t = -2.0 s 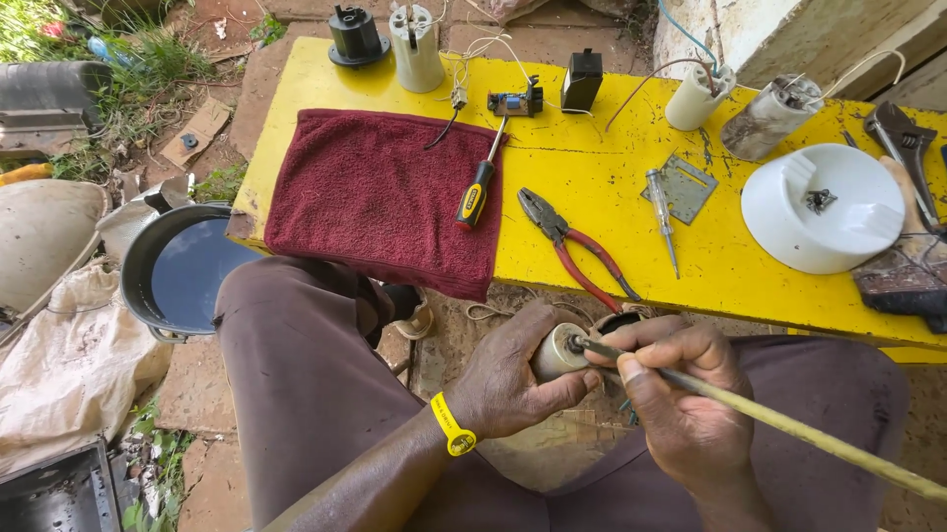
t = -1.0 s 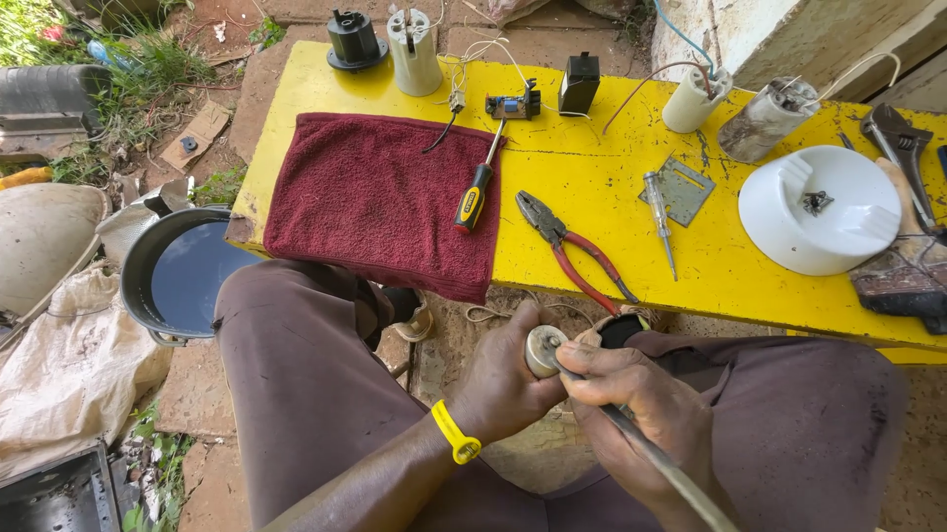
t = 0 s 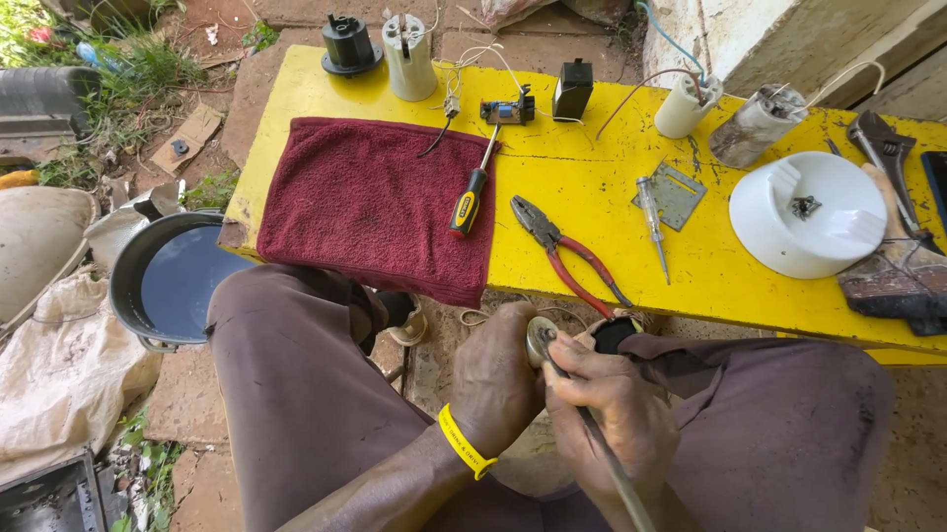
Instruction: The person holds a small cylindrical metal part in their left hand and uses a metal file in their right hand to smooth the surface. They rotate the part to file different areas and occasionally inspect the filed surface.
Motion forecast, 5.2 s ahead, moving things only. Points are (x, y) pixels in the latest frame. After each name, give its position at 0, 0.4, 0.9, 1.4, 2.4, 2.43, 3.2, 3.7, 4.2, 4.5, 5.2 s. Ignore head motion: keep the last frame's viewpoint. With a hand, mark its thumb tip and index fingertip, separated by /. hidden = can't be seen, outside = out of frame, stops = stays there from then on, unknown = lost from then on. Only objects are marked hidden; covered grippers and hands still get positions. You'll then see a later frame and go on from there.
small off-white cylindrical capacitor with metal stud: (539, 338) (552, 344) (555, 345) (540, 309) (531, 274) (532, 274) (520, 267) (528, 272) (528, 276) (530, 276) (547, 297)
long thin metal file blade: (604, 448) (767, 361) (776, 322) (739, 232) (719, 193) (720, 193) (739, 172) (739, 192) (737, 185) (734, 181) (694, 184)
left hand: (557, 349)/(537, 316) (569, 353)/(549, 320) (571, 364)/(555, 326) (554, 329)/(560, 296) (565, 278)/(546, 262) (565, 278)/(547, 262) (568, 275)/(543, 256) (558, 286)/(546, 259) (558, 290)/(548, 262) (562, 292)/(551, 263) (570, 311)/(566, 284)
right hand: (548, 367)/(570, 378) (633, 345)/(648, 326) (639, 321)/(610, 307) (586, 288)/(580, 272) (560, 254)/(558, 246) (560, 254)/(558, 246) (554, 262)/(550, 258) (559, 251)/(555, 246) (557, 252)/(551, 245) (559, 252)/(553, 247) (577, 274)/(566, 265)

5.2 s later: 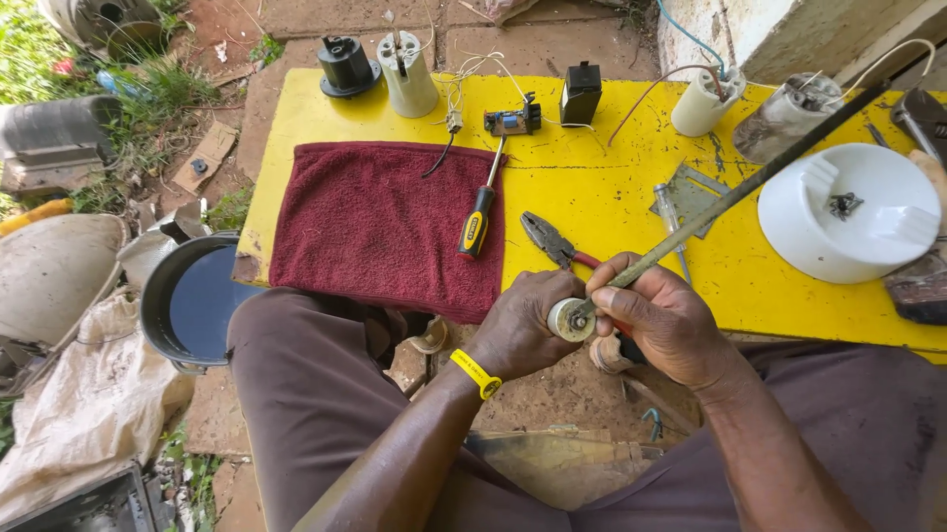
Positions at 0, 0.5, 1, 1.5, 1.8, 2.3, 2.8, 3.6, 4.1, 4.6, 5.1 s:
small off-white cylindrical capacitor with metal stud: (570, 319) (575, 336) (575, 324) (576, 324) (572, 330) (573, 325) (566, 326) (552, 309) stops
long thin metal file blade: (728, 201) (677, 179) (790, 186) (781, 207) (759, 246) (796, 221) (774, 189) (769, 197) (786, 217) (747, 238) (792, 235)
left hand: (595, 333)/(589, 306) (592, 347)/(594, 318) (588, 342)/(587, 316) (590, 342)/(593, 314) (592, 342)/(593, 316) (587, 344)/(590, 314) (576, 341)/(587, 310) stops
right hand: (600, 299)/(589, 288) (590, 327)/(577, 322) (622, 307)/(610, 293) (610, 309)/(605, 296) (586, 324)/(585, 313) (606, 315)/(599, 307) (594, 319)/(585, 308) (584, 294)/(579, 285) (580, 294)/(580, 287) (585, 282)/(580, 276) (578, 284)/(575, 278)

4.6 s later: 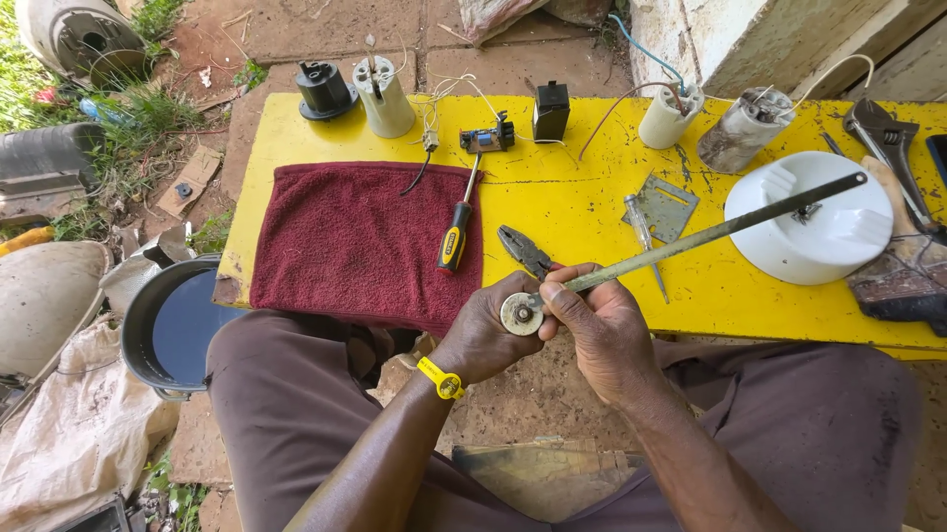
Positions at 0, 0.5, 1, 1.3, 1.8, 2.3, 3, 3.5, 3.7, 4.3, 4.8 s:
small off-white cylindrical capacitor with metal stud: (521, 313) (522, 313) (529, 294) (525, 317) (535, 328) (540, 325) (540, 319) (542, 323) (540, 322) (528, 324) (514, 310)
long thin metal file blade: (695, 241) (735, 236) (747, 262) (751, 272) (711, 241) (696, 218) (547, 280) (544, 293) (541, 287) (531, 302) (510, 277)
left hand: (546, 340)/(544, 305) (545, 341)/(545, 307) (568, 315)/(555, 274) (563, 322)/(539, 303) (567, 330)/(545, 315) (569, 331)/(549, 315) (565, 330)/(549, 310) (567, 323)/(548, 310) (569, 324)/(547, 305) (559, 320)/(538, 301) (555, 325)/(533, 280)
right hand: (549, 290)/(546, 284) (543, 292)/(541, 286) (592, 286)/(577, 270) (583, 302)/(574, 285) (570, 307)/(560, 298) (576, 305)/(560, 299) (597, 354)/(571, 322) (582, 381)/(570, 326) (584, 379)/(566, 325) (583, 382)/(565, 329) (575, 364)/(554, 318)

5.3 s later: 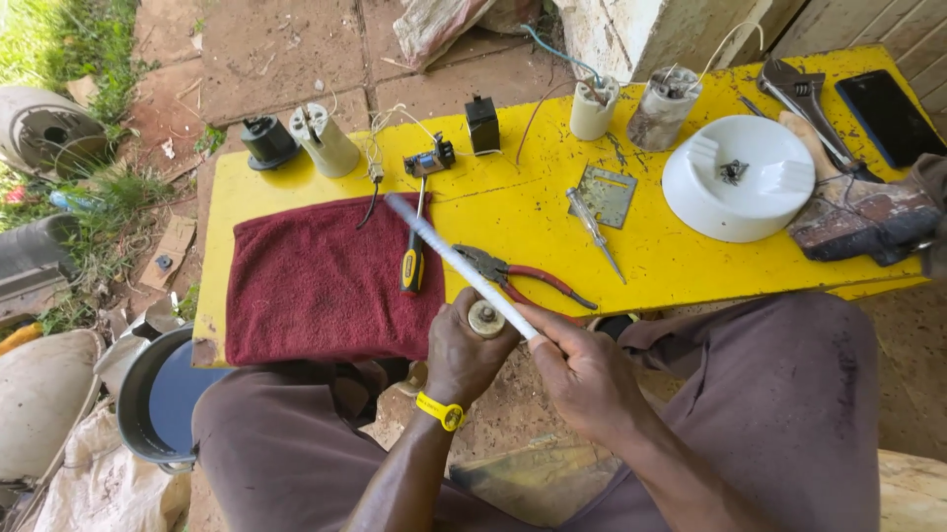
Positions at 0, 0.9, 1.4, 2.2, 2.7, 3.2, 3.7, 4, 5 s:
long thin metal file blade: (479, 284) (450, 304) (431, 299) (429, 301) (432, 297) (477, 290) (493, 289) (492, 289) (474, 279)
right hand: (539, 345)/(516, 307) (537, 351)/(520, 326) (524, 345)/(506, 324) (523, 335)/(505, 321) (528, 337)/(509, 325) (544, 324)/(522, 312) (524, 356)/(508, 301) (530, 365)/(518, 309) (523, 355)/(504, 306)

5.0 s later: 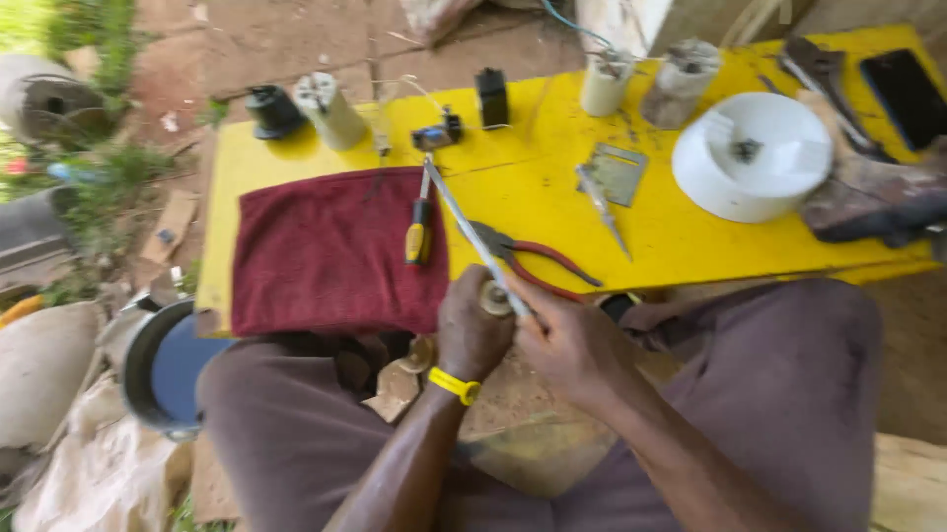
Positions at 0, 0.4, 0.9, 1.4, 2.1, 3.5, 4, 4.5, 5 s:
small off-white cylindrical capacitor with metal stud: (494, 299) (494, 301) (492, 297) (494, 293) (494, 303) (507, 304) (509, 301) (512, 308) (511, 310)
long thin metal file blade: (485, 257) (503, 268) (493, 267) (501, 278) (502, 287) (522, 300) (518, 283) (538, 290) (512, 281)
left hand: (517, 300)/(497, 284) (521, 302)/(499, 293) (520, 299)/(498, 286) (523, 294)/(501, 288) (518, 305)/(500, 289) (525, 307)/(494, 291) (531, 304)/(501, 288) (536, 310)/(506, 294) (540, 333)/(527, 288)
right hand: (534, 335)/(515, 285) (550, 347)/(533, 296) (531, 342)/(512, 290) (538, 362)/(520, 306) (548, 368)/(520, 314) (566, 358)/(550, 322) (556, 346)/(543, 304) (568, 363)/(550, 316) (555, 362)/(540, 310)

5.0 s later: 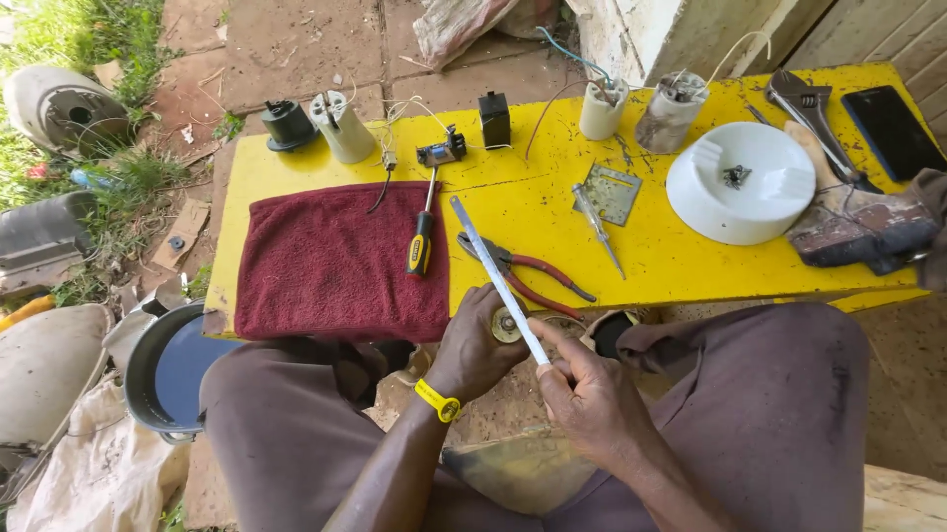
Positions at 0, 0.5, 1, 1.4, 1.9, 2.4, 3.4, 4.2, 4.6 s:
long thin metal file blade: (507, 297) (525, 294) (509, 314) (513, 309) (507, 316) (506, 315) (516, 301) (498, 292) (490, 306)
left hand: (533, 348)/(522, 305) (521, 337)/(487, 307) (523, 342)/(487, 297) (515, 338)/(486, 308) (514, 337)/(489, 307) (515, 342)/(496, 312) (521, 344)/(498, 311) (516, 340)/(498, 309) (513, 341)/(489, 318)
right hand: (547, 376)/(534, 325) (553, 373)/(542, 323) (542, 384)/(532, 336) (545, 381)/(536, 334) (543, 387)/(533, 340) (543, 377)/(527, 332) (555, 369)/(542, 323) (536, 365)/(520, 317) (527, 363)/(505, 320)

